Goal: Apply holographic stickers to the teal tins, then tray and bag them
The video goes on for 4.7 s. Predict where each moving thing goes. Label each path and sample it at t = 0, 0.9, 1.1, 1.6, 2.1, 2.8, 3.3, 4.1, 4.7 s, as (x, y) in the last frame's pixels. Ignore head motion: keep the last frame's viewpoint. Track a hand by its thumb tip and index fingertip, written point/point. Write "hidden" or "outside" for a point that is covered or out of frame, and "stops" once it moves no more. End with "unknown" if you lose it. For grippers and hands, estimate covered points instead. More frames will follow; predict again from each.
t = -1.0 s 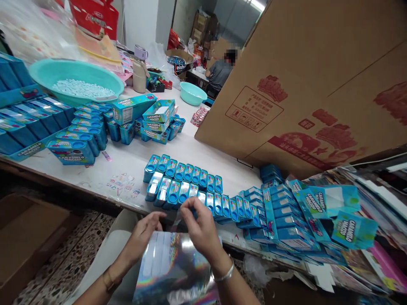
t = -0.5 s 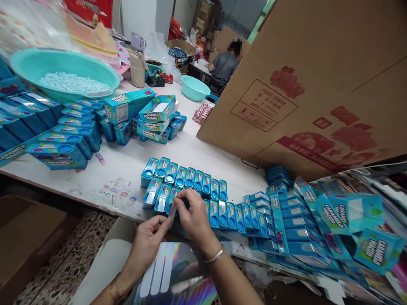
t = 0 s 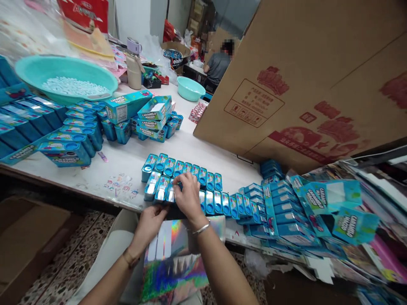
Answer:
holographic sticker sheet: (178, 261) (193, 292) (192, 287) (189, 275) (193, 281) (191, 252) (192, 265) (200, 292) (200, 276)
holographic sticker strip: hidden hidden hidden hidden (188, 217) (182, 197) stops
left hand: (170, 206)/(168, 215) (189, 244)/(173, 255) (190, 239)/(173, 250) (190, 229)/(174, 240) (188, 248)/(187, 217) (182, 206)/(180, 218) (184, 213)/(181, 224) (191, 250)/(183, 259) (191, 230)/(190, 224)
right hand: (176, 184)/(173, 182) (194, 257)/(184, 249) (193, 252)/(185, 249) (193, 244)/(184, 240) (194, 204)/(194, 212) (183, 185)/(182, 185) (181, 186)/(180, 184) (203, 258)/(196, 256) (191, 202)/(193, 206)

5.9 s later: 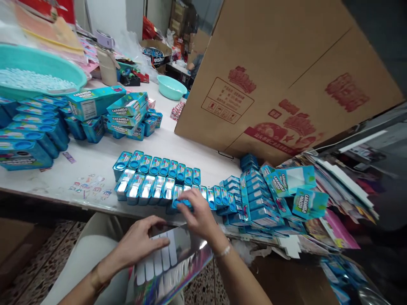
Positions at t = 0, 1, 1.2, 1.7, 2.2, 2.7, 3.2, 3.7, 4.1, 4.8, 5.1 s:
holographic sticker sheet: (172, 264) (182, 265) (187, 259) (183, 245) (182, 251) (177, 271) (184, 273) (190, 269) (200, 254) (198, 269) (198, 281)
holographic sticker strip: hidden (184, 212) (179, 207) (178, 202) (177, 198) stops
holographic sticker strip: hidden hidden hidden hidden hidden hidden hidden (193, 225) (188, 202) (186, 199) (186, 199)
left hand: (168, 233)/(168, 228) (171, 234)/(178, 223) (180, 233)/(178, 220) (178, 210)/(175, 224) (177, 205)/(172, 218) (183, 233)/(183, 241) (190, 235)/(182, 245) (194, 247)/(196, 223) (192, 209)/(190, 222) (195, 229)/(193, 236) (202, 245)/(199, 256)
right hand: (177, 205)/(174, 201) (186, 202)/(186, 208) (181, 195)/(182, 199) (179, 194)/(179, 197) (178, 188)/(176, 184) (192, 223)/(188, 219) (199, 239)/(196, 240) (198, 209)/(197, 214) (189, 192)/(188, 194) (199, 204)/(194, 195) (210, 251)/(206, 248)

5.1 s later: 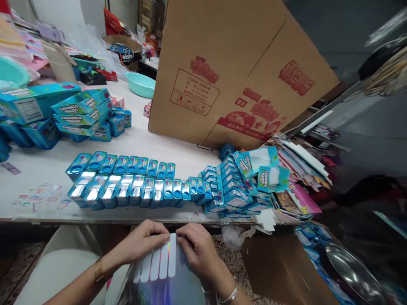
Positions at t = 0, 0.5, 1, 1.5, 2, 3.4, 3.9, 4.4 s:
holographic sticker sheet: (167, 271) (174, 265) (179, 255) (182, 237) (181, 243) (178, 254) (189, 235) (189, 247)
holographic sticker strip: hidden hidden (177, 209) (169, 197) (169, 193) stops
holographic sticker strip: hidden hidden hidden hidden hidden (193, 206) (179, 197) (177, 194)
left hand: (171, 236)/(170, 247) (176, 225)/(175, 236) (177, 232)/(175, 212) (173, 200)/(172, 214) (172, 202)/(169, 216) (186, 227)/(186, 211) (182, 199)/(183, 210) (182, 207)/(180, 211)
right hand: (180, 240)/(176, 238) (189, 230)/(186, 234) (177, 195)/(178, 200) (169, 186)/(169, 188) (168, 183)/(165, 180) (199, 197)/(198, 203) (180, 185)/(179, 187) (181, 184)/(177, 179)

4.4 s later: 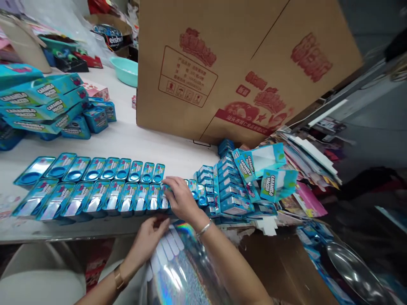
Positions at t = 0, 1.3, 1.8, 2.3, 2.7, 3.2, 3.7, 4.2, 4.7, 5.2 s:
holographic sticker sheet: (177, 269) (171, 296) (183, 260) (183, 260) (183, 290) (183, 299) (169, 280) (194, 259) (198, 254) (184, 278)
holographic sticker strip: hidden (186, 230) (176, 206) (175, 201) (176, 203) (176, 203) (176, 203) hidden hidden hidden
holographic sticker strip: hidden hidden hidden hidden hidden hidden (195, 226) (189, 198) (186, 194) (179, 197)
left hand: (170, 219)/(169, 222) (178, 251)/(182, 235) (179, 213)/(178, 225) (179, 211)/(180, 216) (185, 228)/(184, 238) (197, 231)/(191, 245) (189, 232)/(194, 219) (193, 205)/(195, 215) (190, 201)/(189, 216) (193, 226)/(193, 230)
right hand: (168, 192)/(164, 186) (192, 215)/(193, 222) (176, 196)/(176, 197) (175, 188)/(170, 184) (193, 234)/(188, 226) (206, 245)/(197, 237) (208, 216)/(205, 221) (191, 188)/(189, 191) (187, 186)/(185, 183) (204, 208)/(197, 201)

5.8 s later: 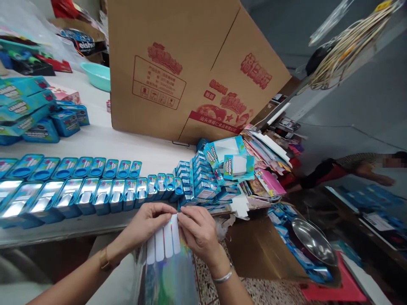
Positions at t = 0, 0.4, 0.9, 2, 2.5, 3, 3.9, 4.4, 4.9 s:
holographic sticker sheet: (167, 264) (145, 268) (177, 242) (181, 240) (178, 246) (149, 264) (71, 272) outside outside
holographic sticker strip: hidden (176, 211) (174, 192) (170, 188) (161, 187) (161, 187) hidden hidden hidden
left hand: (174, 216)/(177, 217) (168, 220)/(173, 206) (175, 195)/(176, 205) (173, 194)/(174, 205) (172, 192)/(173, 204) (165, 209)/(160, 222) (63, 235)/(78, 226) (66, 218)/(81, 210) outside/(113, 234)
right hand: (183, 223)/(175, 218) (185, 201)/(183, 207) (176, 180)/(174, 183) (170, 178)/(169, 179) (170, 178)/(167, 175) (187, 207)/(185, 195) (169, 195)/(166, 198) (84, 283)/(89, 270) (113, 275)/(110, 247)

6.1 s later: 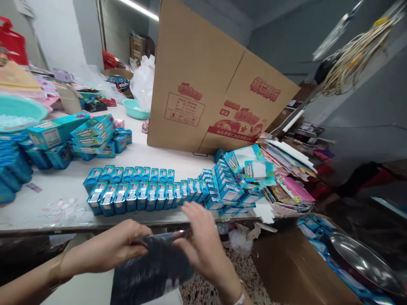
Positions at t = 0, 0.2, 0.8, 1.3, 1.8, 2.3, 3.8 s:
holographic sticker sheet: (153, 267) (156, 258) (162, 248) (169, 251) (179, 244) (218, 255) (217, 233)
holographic sticker strip: hidden hidden hidden hidden (205, 227) (211, 202) (204, 189)
right hand: (183, 235)/(182, 218) (171, 234)/(167, 230) (165, 230)/(159, 220) (166, 229)/(161, 227) (210, 209)/(210, 215) (214, 194)/(214, 196) (204, 184)/(203, 185)

